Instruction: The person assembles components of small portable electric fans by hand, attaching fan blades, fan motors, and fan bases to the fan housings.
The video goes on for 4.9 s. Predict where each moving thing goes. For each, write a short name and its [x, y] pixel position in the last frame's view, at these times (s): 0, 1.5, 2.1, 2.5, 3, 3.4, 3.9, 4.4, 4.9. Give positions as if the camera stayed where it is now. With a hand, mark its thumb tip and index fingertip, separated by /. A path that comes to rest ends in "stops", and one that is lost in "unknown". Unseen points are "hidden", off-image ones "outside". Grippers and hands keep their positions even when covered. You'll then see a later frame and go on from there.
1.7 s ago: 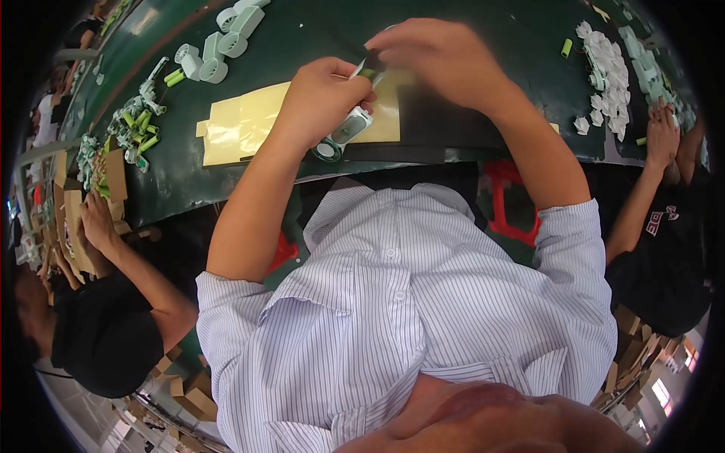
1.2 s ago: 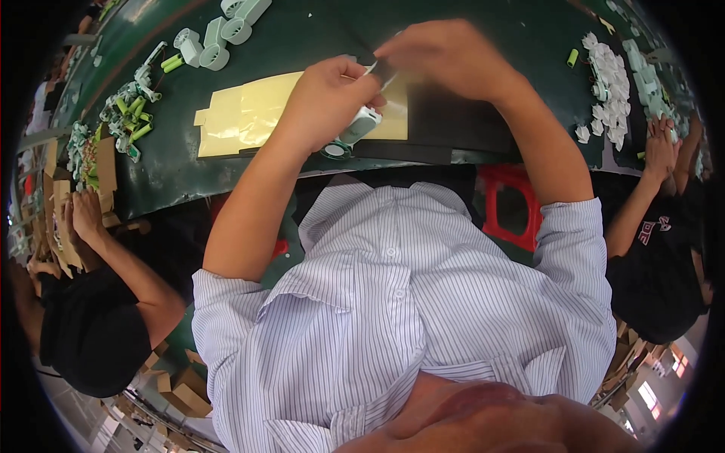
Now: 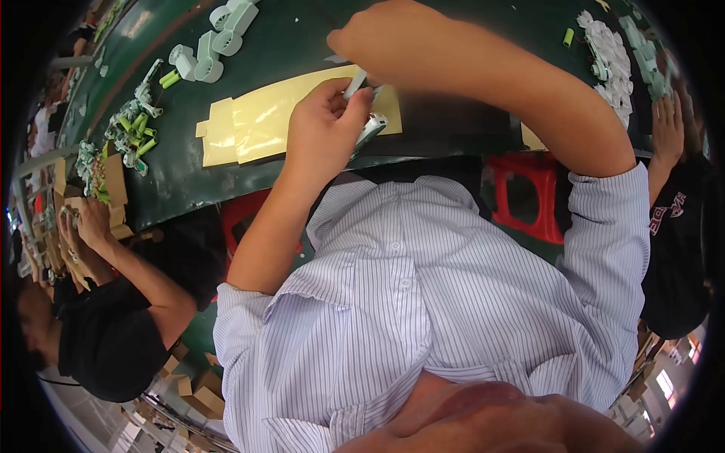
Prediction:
mint fan housing with round grille: [358, 82] [280, 81] [294, 88] [305, 90] [310, 87] [312, 86] [315, 87] [323, 79] [345, 81]
mint fan front cover with motor: [372, 128] [388, 53] [371, 40] [370, 51] [334, 62] [332, 63] [340, 71] [327, 87] [348, 105]
small black foam pad: hidden [298, 84] [314, 83] hidden hidden hidden hidden hidden hidden
left hand: [364, 92]/[358, 91] [314, 95]/[306, 50] [347, 97]/[323, 71] [355, 101]/[330, 74] [365, 105]/[342, 71] [369, 106]/[342, 68] [374, 110]/[345, 65] [329, 103]/[320, 48] [354, 120]/[328, 58]
right hand: [373, 67]/[364, 47] [398, 71]/[369, 62] [375, 72]/[358, 46] [377, 83]/[362, 47] [371, 89]/[356, 54] [373, 89]/[357, 59] [382, 93]/[363, 63] [376, 84]/[361, 47] [395, 106]/[374, 54]

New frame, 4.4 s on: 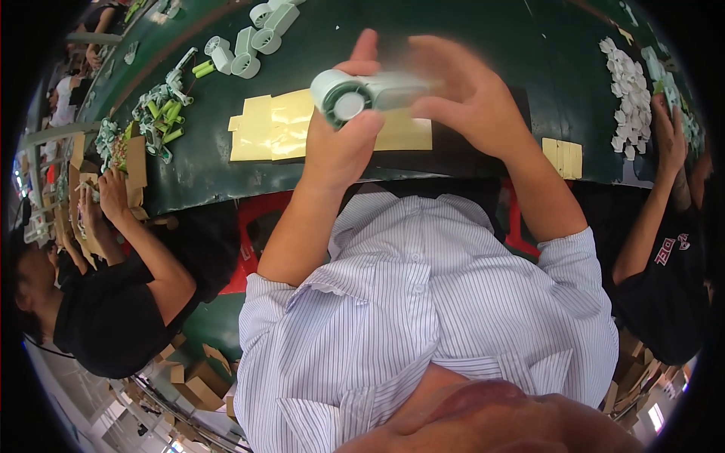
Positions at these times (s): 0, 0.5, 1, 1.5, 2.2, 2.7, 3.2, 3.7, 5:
mint fan housing with round grille: [368, 88] [386, 94] [394, 92] [381, 97] [392, 92] [438, 57] hidden outside outside
mint fan front cover with motor: [372, 97] [387, 116] [395, 115] [385, 119] [391, 110] [453, 48] hidden outside outside
left hand: [374, 113]/[368, 58] [394, 132]/[375, 69] [397, 135]/[383, 74] [393, 141]/[372, 70] [395, 111]/[386, 68] [308, 26]/[359, 16] [304, 31]/[351, 35] [325, 48]/[359, 48] [347, 81]/[354, 61]
right hand: [418, 101]/[406, 62] [434, 125]/[419, 71] [437, 119]/[423, 67] [434, 123]/[407, 68] [426, 121]/[417, 80] [466, 70]/[426, 68] unknown

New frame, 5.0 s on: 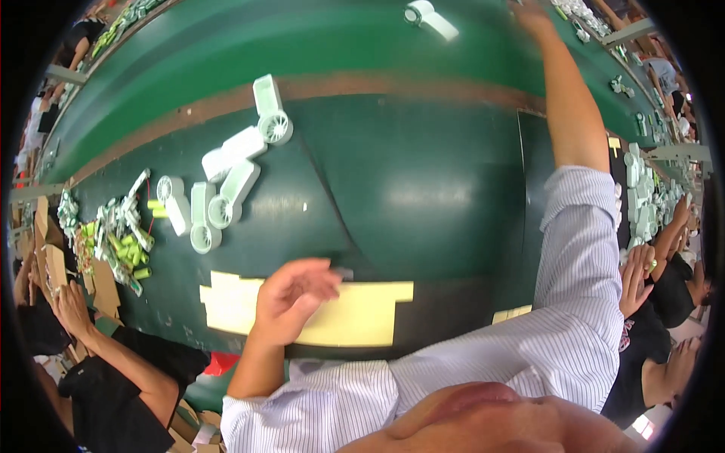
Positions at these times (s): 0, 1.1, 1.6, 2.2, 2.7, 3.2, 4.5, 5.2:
black foam sheet with yellow backing: [362, 314] [362, 314] [362, 314] [386, 357] [342, 320] [343, 339] stops
mint fan housing with round grille: [204, 219] [204, 219] [204, 219] [204, 219] [204, 219] [201, 208] [322, 300] [328, 342]
mint fan front cover with motor: hidden [439, 277] [397, 340] [431, 239] [485, 313] [463, 296] [354, 340] [317, 359]
green cylindrical battery: hidden [388, 297] [359, 308] [446, 177] [488, 245] [413, 252] [329, 292] [331, 291]
left hand: [320, 299]/[326, 263] [376, 304]/[375, 285] [336, 316]/[350, 295] [333, 361]/[324, 349] [284, 289]/[261, 240] [238, 222]/[211, 196] [341, 312]/[349, 290] [334, 345]/[344, 314]
right hand: [525, 7]/[525, 7] [451, 284]/[418, 276] [374, 318]/[368, 291] [463, 185]/[449, 173] [501, 276]/[486, 233] [440, 278]/[430, 247] [360, 366]/[366, 305] [330, 357]/[322, 299]

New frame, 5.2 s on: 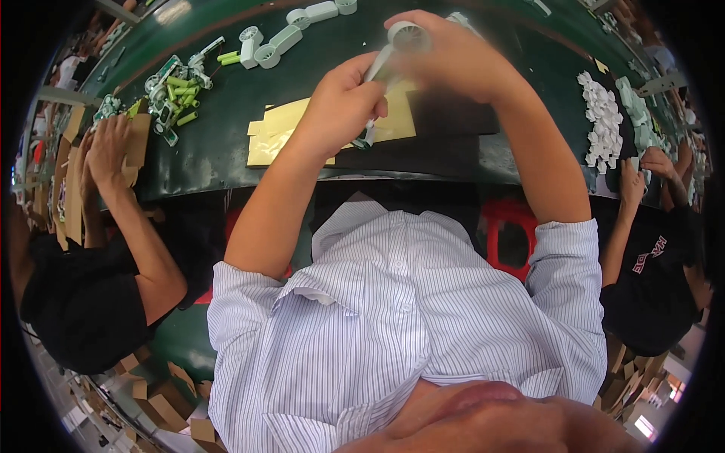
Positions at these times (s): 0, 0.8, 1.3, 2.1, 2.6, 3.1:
mint fan housing with round grille: [393, 50] [388, 84] [395, 95] [381, 105] stops
mint fan front cover with motor: [366, 135] [376, 160] [370, 164] [375, 162] [368, 167] [358, 169]
green cylindrical battery: [386, 68] [382, 95] [386, 103] hidden hidden hidden
left hand: [391, 86]/[399, 73] [379, 106]/[384, 110] [375, 111]/[373, 111] [377, 108]/[376, 111] [376, 112]/[379, 112] [374, 117]/[381, 112]
right hand: [394, 61]/[388, 32] [418, 103]/[409, 92] [440, 79]/[430, 66] [397, 92]/[391, 84] [398, 103]/[389, 95] [400, 107]/[380, 100]

